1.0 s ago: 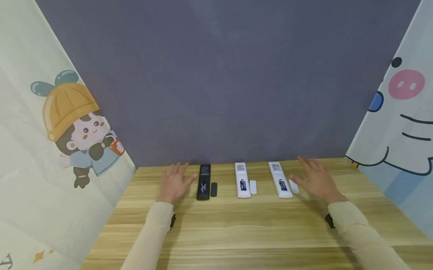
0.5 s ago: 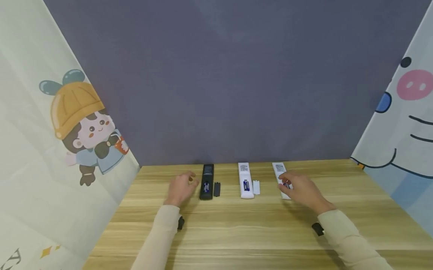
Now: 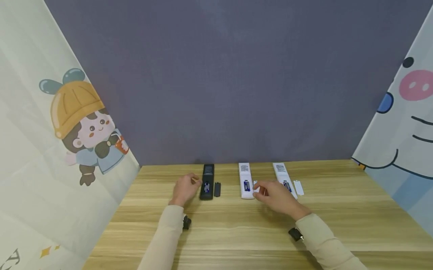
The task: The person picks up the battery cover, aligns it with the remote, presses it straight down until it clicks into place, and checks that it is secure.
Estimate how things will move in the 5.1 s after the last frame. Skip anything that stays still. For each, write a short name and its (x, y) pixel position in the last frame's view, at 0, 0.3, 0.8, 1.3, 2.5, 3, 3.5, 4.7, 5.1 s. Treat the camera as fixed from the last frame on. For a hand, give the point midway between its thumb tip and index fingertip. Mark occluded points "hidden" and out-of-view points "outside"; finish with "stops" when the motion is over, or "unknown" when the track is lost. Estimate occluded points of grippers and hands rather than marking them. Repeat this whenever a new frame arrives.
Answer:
right hand: (256, 194) (243, 195) (228, 194) (222, 192) (219, 189) (219, 190) (220, 190) stops

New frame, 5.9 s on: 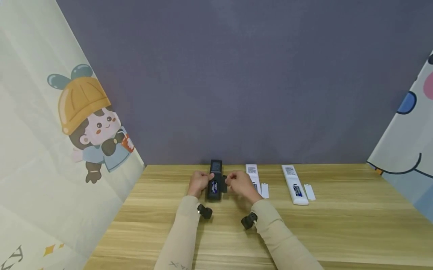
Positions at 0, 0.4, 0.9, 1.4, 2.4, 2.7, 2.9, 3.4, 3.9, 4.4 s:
right hand: (228, 182) (228, 179) (225, 178) (224, 179) (221, 182) stops

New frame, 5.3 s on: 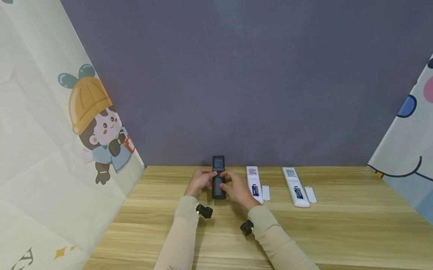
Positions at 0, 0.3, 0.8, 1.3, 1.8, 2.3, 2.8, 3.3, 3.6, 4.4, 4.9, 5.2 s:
right hand: (222, 182) (221, 182) (221, 182) (222, 182) (222, 183) (222, 183) (222, 185) (222, 185) (222, 186) (220, 189) stops

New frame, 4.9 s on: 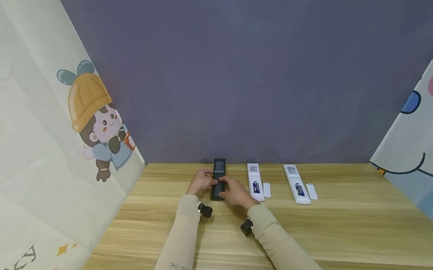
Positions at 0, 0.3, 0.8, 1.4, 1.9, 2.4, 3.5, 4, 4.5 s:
left hand: (217, 178) (217, 179) (217, 179) (217, 180) (216, 179) (217, 179) (222, 170) (233, 170) (245, 185)
right hand: (220, 188) (220, 188) (220, 188) (220, 188) (220, 188) (220, 188) (228, 186) (250, 176) (266, 186)

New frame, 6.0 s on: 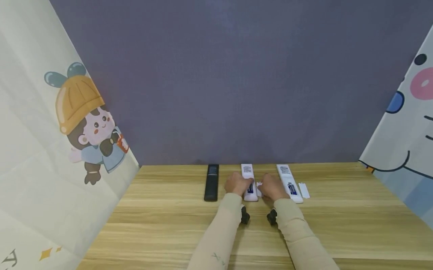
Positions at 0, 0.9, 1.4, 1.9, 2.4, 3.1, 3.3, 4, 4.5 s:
white battery cover: (259, 190) (260, 189) (260, 189) (260, 189) (260, 188) (259, 181) (258, 179) (254, 177) (252, 179)
right hand: (264, 191) (264, 189) (263, 189) (263, 189) (264, 186) (263, 177) (262, 175) (258, 172) (257, 173)

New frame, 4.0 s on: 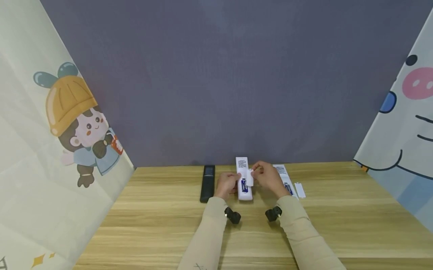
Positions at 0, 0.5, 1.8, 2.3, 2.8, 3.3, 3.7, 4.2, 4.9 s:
white remote control: (244, 178) (244, 178) (245, 170) (246, 166) stops
left hand: (243, 176) (243, 176) (245, 168) (245, 164) stops

